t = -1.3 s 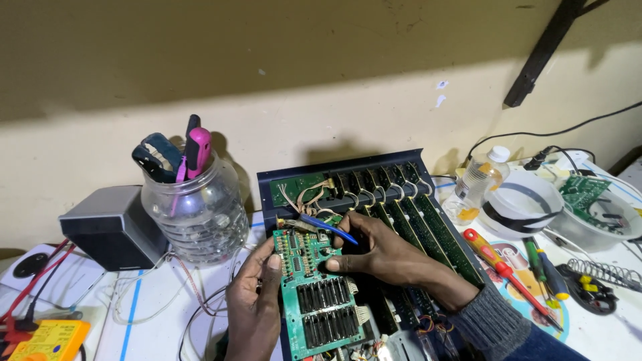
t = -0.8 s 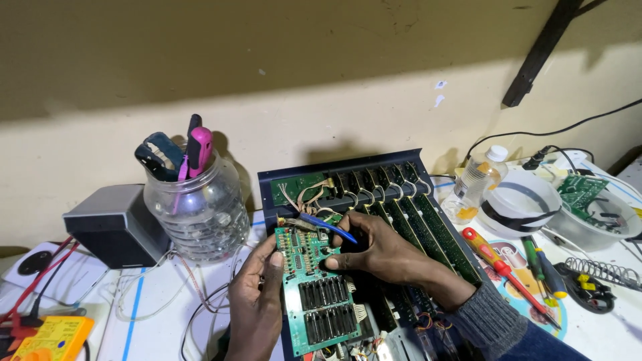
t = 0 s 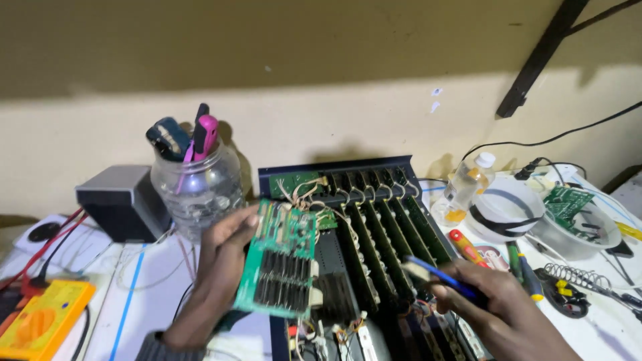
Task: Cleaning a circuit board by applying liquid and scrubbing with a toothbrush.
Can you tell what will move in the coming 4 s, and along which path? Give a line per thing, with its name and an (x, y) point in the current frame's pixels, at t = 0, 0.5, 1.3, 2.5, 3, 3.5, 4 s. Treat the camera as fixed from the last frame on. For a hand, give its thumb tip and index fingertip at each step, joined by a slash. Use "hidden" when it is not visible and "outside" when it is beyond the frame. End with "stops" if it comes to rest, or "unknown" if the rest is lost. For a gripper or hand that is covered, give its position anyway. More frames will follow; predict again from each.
green circuit board with sliders: (281, 259) (328, 248) (350, 267) (342, 269) (335, 270) (331, 275) (331, 274)
blue toothbrush: (441, 278) (344, 245) (367, 227) (355, 230) (350, 236) (331, 247) (336, 248)
left hand: (257, 218)/(260, 201) (329, 221)/(322, 194) (301, 251)/(299, 206) (292, 250)/(295, 225) (293, 249)/(286, 217) (306, 275)/(305, 259) (310, 296)/(308, 276)
right hand: (432, 288)/(435, 309) (331, 260)/(336, 236) (375, 258)/(356, 238) (351, 259)/(358, 223) (343, 262)/(346, 234) (335, 268)/(347, 231) (345, 265)/(340, 236)

